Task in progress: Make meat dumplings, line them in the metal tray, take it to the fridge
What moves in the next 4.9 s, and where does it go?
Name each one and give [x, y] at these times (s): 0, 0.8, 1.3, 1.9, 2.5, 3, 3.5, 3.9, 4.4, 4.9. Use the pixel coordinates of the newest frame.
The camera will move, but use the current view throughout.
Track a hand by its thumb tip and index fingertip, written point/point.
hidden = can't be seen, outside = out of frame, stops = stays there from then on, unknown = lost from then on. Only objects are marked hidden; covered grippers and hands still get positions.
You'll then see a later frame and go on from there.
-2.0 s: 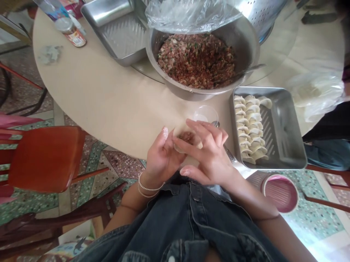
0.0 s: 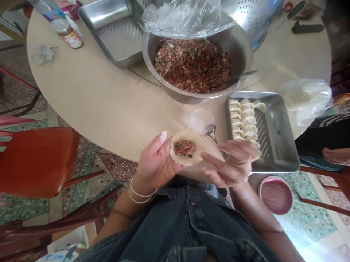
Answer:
dumpling wrapper with meat filling: [186, 148] [195, 153] [192, 136] [195, 147] [192, 140] [193, 152] [196, 152] [188, 159] [190, 143] [196, 144]
left hand: [169, 130]/[198, 131] [185, 145]/[210, 148] [173, 143]/[198, 127] [182, 153]/[201, 139] [205, 164]/[191, 126] [204, 163]/[204, 134] [202, 160]/[206, 139] [206, 160]/[212, 150] [193, 144]/[196, 139] [193, 144]/[192, 139]
right hand: [201, 169]/[198, 158] [197, 155]/[197, 147] [203, 140]/[205, 137] [199, 144]/[207, 132] [197, 142]/[195, 136] [198, 149]/[197, 144] [201, 149]/[195, 146] [194, 155]/[191, 155] [189, 187]/[197, 130] [189, 178]/[208, 129]

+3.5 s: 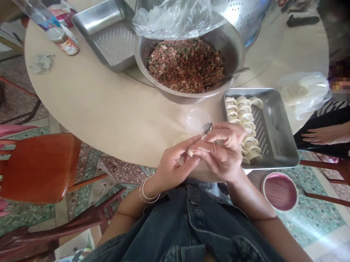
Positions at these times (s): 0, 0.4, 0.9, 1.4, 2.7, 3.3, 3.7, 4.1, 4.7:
dumpling wrapper with meat filling: [192, 152] [185, 159] [186, 143] [192, 143] [193, 152] [189, 144] [193, 145] [200, 149] [199, 159]
left hand: [199, 159]/[202, 138] [202, 159]/[208, 150] [188, 144]/[191, 139] [188, 144]/[187, 140] [202, 156]/[196, 145] [181, 140]/[187, 140] [193, 144]/[195, 138] [185, 140]/[200, 130] [202, 150]/[216, 143]
right hand: [197, 149]/[191, 146] [190, 155]/[187, 155] [186, 187]/[192, 130] [186, 178]/[202, 128] [206, 152]/[201, 151] [180, 191]/[200, 140] [195, 166]/[200, 136] [203, 151]/[205, 144] [195, 165]/[196, 153]

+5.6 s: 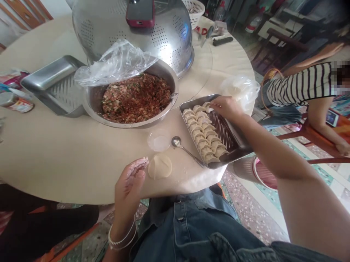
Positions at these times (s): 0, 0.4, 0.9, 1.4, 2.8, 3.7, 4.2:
round dumpling wrapper: [160, 166] [160, 166] [160, 166] [159, 168] [161, 184] [161, 175] [162, 174]
left hand: [144, 169]/[144, 162] [151, 165]/[150, 156] [152, 167]/[153, 163] [155, 175]/[158, 173] [169, 185]/[175, 168] [154, 176]/[160, 186] [152, 178]/[169, 175]
right hand: [208, 107]/[208, 108] [213, 111]/[211, 107] [165, 167]/[160, 158] [165, 168]/[160, 160] [167, 180]/[163, 181] [172, 106]/[169, 97] [171, 108]/[172, 96]

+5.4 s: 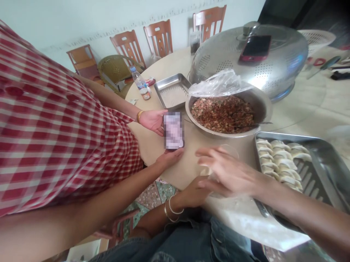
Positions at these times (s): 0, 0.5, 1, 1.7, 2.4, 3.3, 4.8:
round dumpling wrapper: [211, 177] [214, 189] [212, 182] [212, 181] [211, 181] [211, 182] [207, 171]
thin metal filling spoon: [258, 124] [258, 124] [258, 124] [258, 124] [258, 124] [258, 124] [251, 119]
left hand: [219, 184]/[224, 188] [212, 189]/[219, 200] [210, 184]/[214, 197] [209, 180]/[214, 193] [208, 182]/[211, 195] [209, 184]/[212, 197] [197, 161]/[208, 162]
right hand: [200, 181]/[196, 163] [176, 172]/[173, 158] [182, 151]/[178, 136] [184, 163]/[179, 151] [170, 152]/[168, 141] [177, 156]/[175, 143] [252, 117]/[246, 118]

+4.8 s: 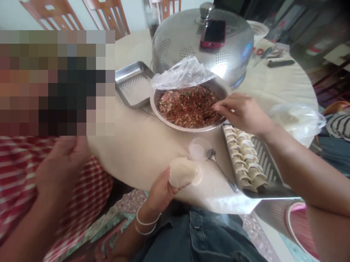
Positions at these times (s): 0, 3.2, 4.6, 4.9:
round dumpling wrapper: [183, 172] [185, 157] [189, 162] [188, 164]
left hand: [171, 165]/[183, 162] [175, 151]/[189, 147] [178, 153]/[193, 150] [176, 156]/[191, 152]

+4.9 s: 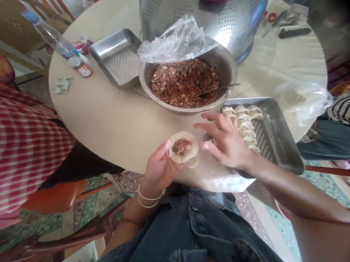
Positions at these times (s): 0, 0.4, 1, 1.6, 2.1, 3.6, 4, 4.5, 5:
round dumpling wrapper: [183, 147] [174, 145] [171, 147] [178, 146] [191, 157] [199, 149] [196, 153] [194, 148] [194, 153]
left hand: [171, 140]/[186, 135] [160, 140]/[177, 133] [157, 139]/[178, 134] [163, 139]/[189, 134] [173, 143]/[201, 140] [183, 150]/[202, 136] [188, 153]/[204, 145] [196, 158]/[193, 133] [201, 164]/[197, 136]
right hand: [200, 148]/[193, 130] [194, 143]/[192, 132] [194, 138]/[194, 135] [179, 191]/[171, 156] [202, 190]/[193, 172] [207, 151]/[203, 151] [202, 151]/[203, 143] [198, 152]/[198, 145] [197, 153]/[195, 152]

